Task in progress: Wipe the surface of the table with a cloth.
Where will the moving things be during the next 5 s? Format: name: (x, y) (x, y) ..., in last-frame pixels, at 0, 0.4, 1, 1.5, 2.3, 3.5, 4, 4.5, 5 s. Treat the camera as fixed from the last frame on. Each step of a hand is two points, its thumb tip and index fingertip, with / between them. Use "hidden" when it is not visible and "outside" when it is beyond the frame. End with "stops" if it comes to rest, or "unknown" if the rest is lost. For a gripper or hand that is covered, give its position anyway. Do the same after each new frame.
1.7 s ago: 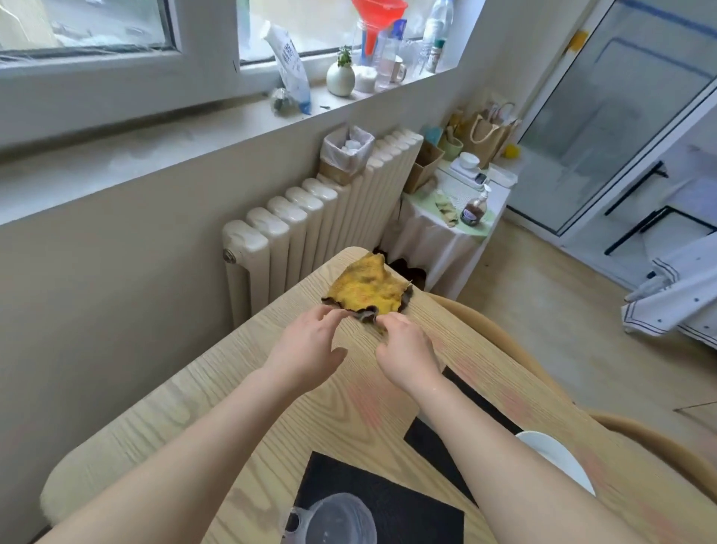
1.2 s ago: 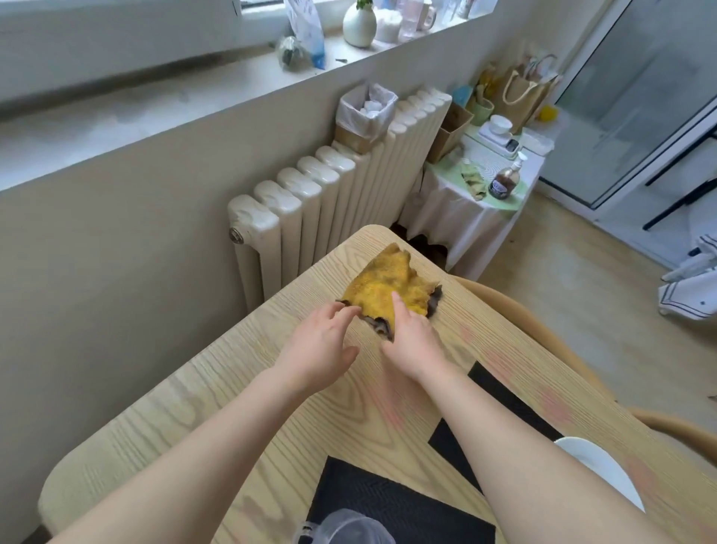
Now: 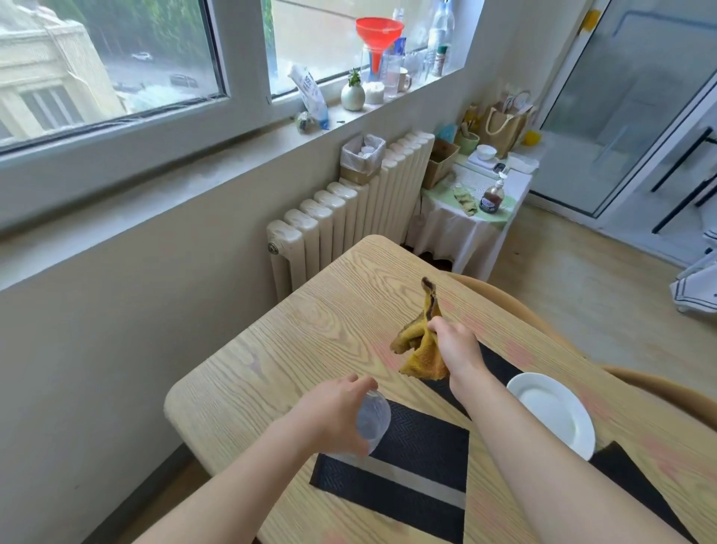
yellow cloth: (421, 340) (413, 315) (372, 325) (395, 332) (392, 350) (327, 393) (290, 432) (319, 428) (410, 419)
clear plastic cup with handle: (369, 421) (336, 317) (330, 287) stops
black placemat with grey stripe: (398, 467) (398, 467) (398, 467) (398, 467) (399, 468) (247, 384) (255, 379) (266, 374) (254, 378)
left hand: (369, 443)/(377, 381) (343, 328)/(328, 281) (343, 291)/(324, 254) (327, 326)/(328, 301) (358, 405)/(346, 394) (184, 398)/(180, 389) (189, 422)/(194, 377) (216, 405)/(190, 352) (281, 436)/(295, 391)
right hand: (430, 324)/(425, 328) (424, 294)/(421, 302) (361, 343)/(366, 320) (389, 340)/(387, 317) (397, 346)/(395, 328) (322, 405)/(317, 377) (287, 443)/(273, 420) (313, 443)/(302, 414) (406, 426)/(410, 395)

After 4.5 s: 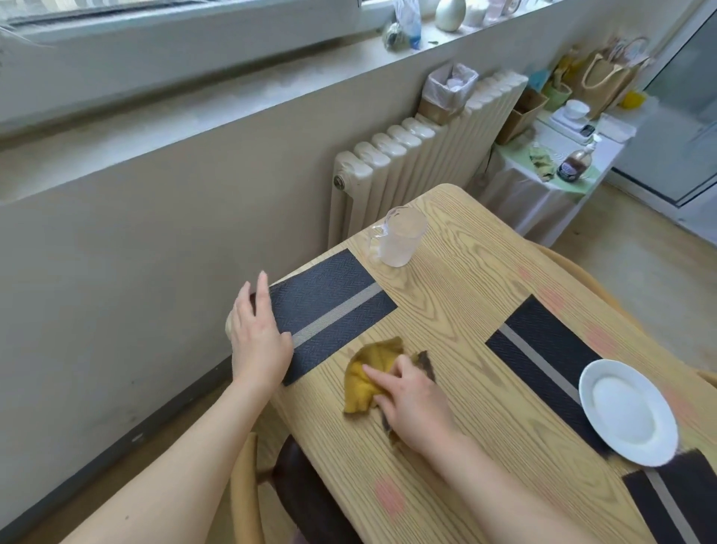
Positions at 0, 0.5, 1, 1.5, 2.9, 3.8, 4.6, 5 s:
yellow cloth: (379, 376) (470, 382) (408, 426) (433, 435) (435, 508) (467, 519) (551, 506) (551, 506)
left hand: (279, 334)/(258, 277) (345, 377)/(364, 335) (351, 422)/(373, 380) (362, 441)/(386, 400) (400, 479)/(422, 441) (441, 492)/(468, 459) (520, 384)/(515, 349) (517, 339)/(489, 314)
right hand: (374, 389)/(364, 358) (471, 391)/(477, 361) (412, 439)/(411, 399) (433, 451)/(436, 410) (443, 537)/(436, 485) outside/(474, 498) (635, 458)/(623, 461) (632, 453)/(630, 458)

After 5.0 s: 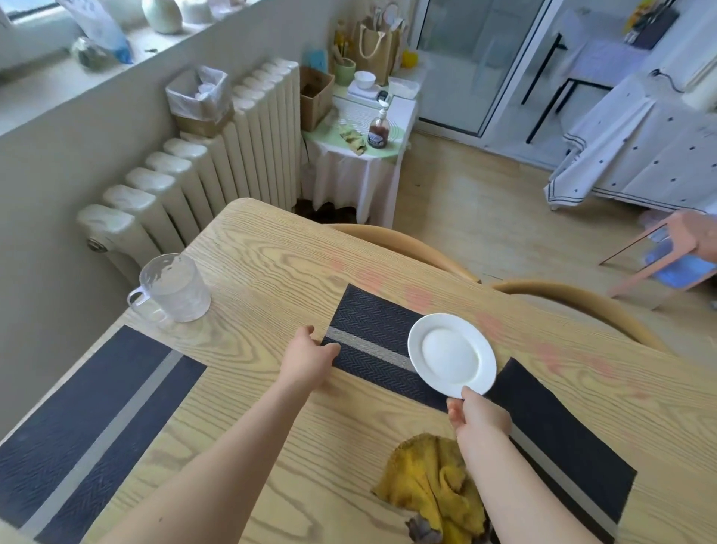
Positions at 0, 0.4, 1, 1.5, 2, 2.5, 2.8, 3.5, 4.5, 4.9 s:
small white plate: (451, 354) (451, 348) (388, 312) (278, 301) (259, 291) stops
clear glass mug: outside outside outside outside outside outside outside outside (339, 443) (147, 410)
black placemat with grey stripe: (381, 342) (388, 344) (269, 350) (108, 413) (112, 413) (99, 413) stops
left hand: (336, 342)/(310, 324) (335, 337)/(330, 340) (184, 402)/(206, 391) outside (93, 457)/(73, 408) (289, 376)/(298, 343) (392, 415)/(402, 386) outside (307, 466)/(319, 442) (107, 454)/(124, 420)
right hand: (463, 394)/(459, 403) (458, 385)/(455, 387) (402, 347)/(403, 342) (293, 324)/(294, 319) (273, 320)/(274, 322) (377, 325)/(369, 323) (480, 371)/(466, 365) outside (388, 450)/(373, 438) (253, 445)/(248, 434)

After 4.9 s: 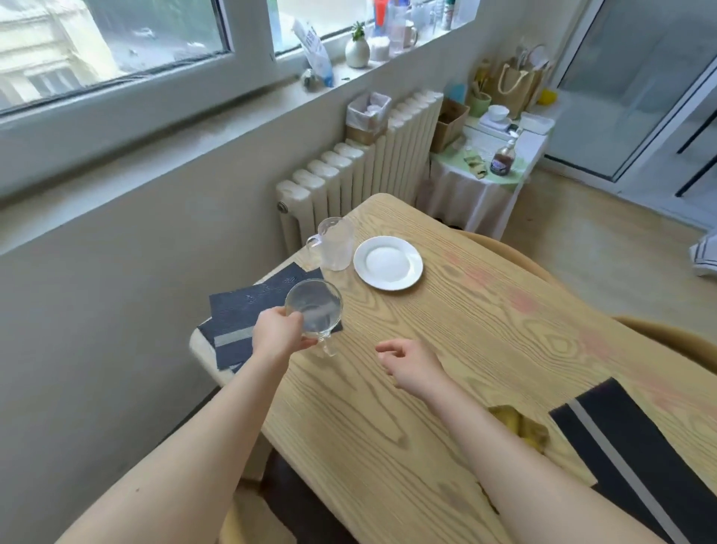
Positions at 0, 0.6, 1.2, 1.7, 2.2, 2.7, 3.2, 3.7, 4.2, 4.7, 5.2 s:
yellow cloth: (518, 432) (518, 432) (490, 450) (423, 475) (500, 454) (637, 507) (665, 540) (527, 519) (444, 477) (500, 468) (490, 495)
clear glass mug: (314, 310) (363, 290) (369, 290) stops
black placemat with grey stripe: (622, 510) (622, 510) (622, 510) (622, 510) (622, 510) outside (564, 484) (488, 442) (372, 405) (335, 386) (335, 394)
left hand: (293, 325)/(301, 311) (345, 300)/(349, 297) (390, 350)/(383, 334) (400, 454)/(400, 434) (460, 488)/(459, 465) (577, 540)/(558, 525) (470, 447)/(477, 445) (412, 446)/(420, 447) (311, 435)/(317, 435) (319, 427)/(288, 421) (422, 487)/(439, 431)
right hand: (379, 354)/(373, 349) (424, 357)/(414, 352) (489, 419)/(482, 415) (425, 512)/(400, 472) (530, 474)/(515, 437) (682, 537)/(677, 499) outside/(709, 532) outside/(537, 505) (457, 503)/(435, 464) (506, 488)/(499, 450) outside/(491, 487)

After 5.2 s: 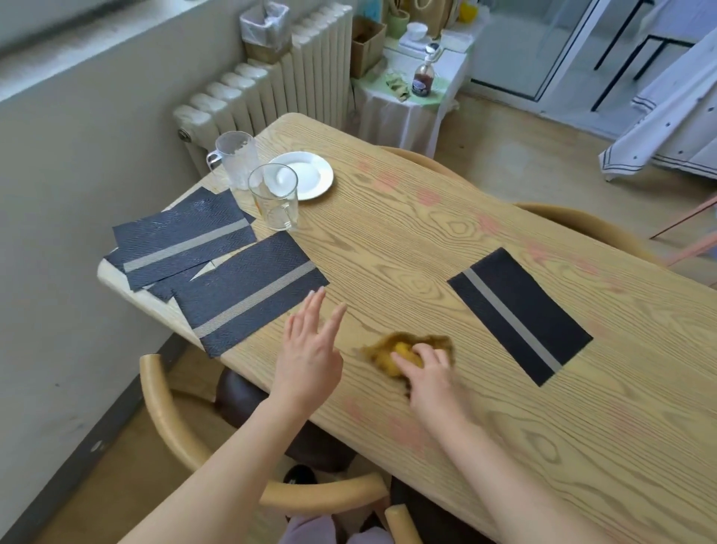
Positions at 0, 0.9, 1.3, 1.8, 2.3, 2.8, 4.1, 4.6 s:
yellow cloth: (403, 356) (416, 366) (355, 398) (395, 417) (536, 438) (525, 482) (608, 369) (521, 344)
black placemat with grey stripe: (520, 315) (520, 315) (520, 315) (520, 315) (520, 315) (520, 315) (531, 304) (433, 282)
left hand: (332, 346)/(342, 298) (314, 394)/(326, 352) (312, 399)/(315, 357) (345, 438)/(355, 388) (392, 488)/(408, 431) (475, 498)/(481, 439) (536, 336)/(525, 322) (404, 334)/(415, 312)
right hand: (422, 375)/(395, 341) (425, 383)/(405, 351) (364, 421)/(340, 398) (410, 442)/(382, 404) (539, 468)/(522, 421) (556, 519)/(513, 467) (627, 372)/(605, 340) (539, 344)/(521, 318)

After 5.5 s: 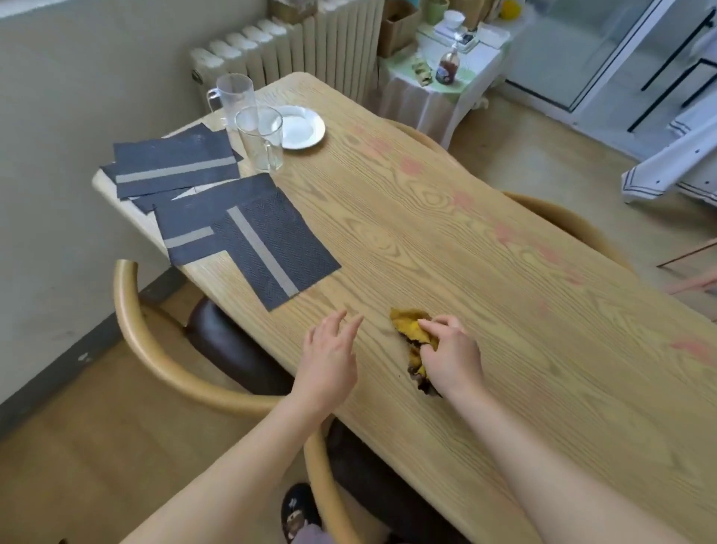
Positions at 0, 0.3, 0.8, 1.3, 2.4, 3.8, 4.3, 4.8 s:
yellow cloth: (416, 342) (410, 392) (479, 429) (540, 419) outside (630, 528) (673, 527) outside
left hand: (346, 349)/(357, 307) (373, 390)/(382, 348) (429, 436)/(437, 392) (453, 468)/(462, 419) outside/(517, 523) outside/(574, 529) outside outside
right hand: (429, 343)/(421, 318) (428, 414)/(406, 383) (495, 453)/(467, 416) (558, 443)/(527, 410) outside/(509, 543) outside/(618, 529) outside/(661, 520) outside

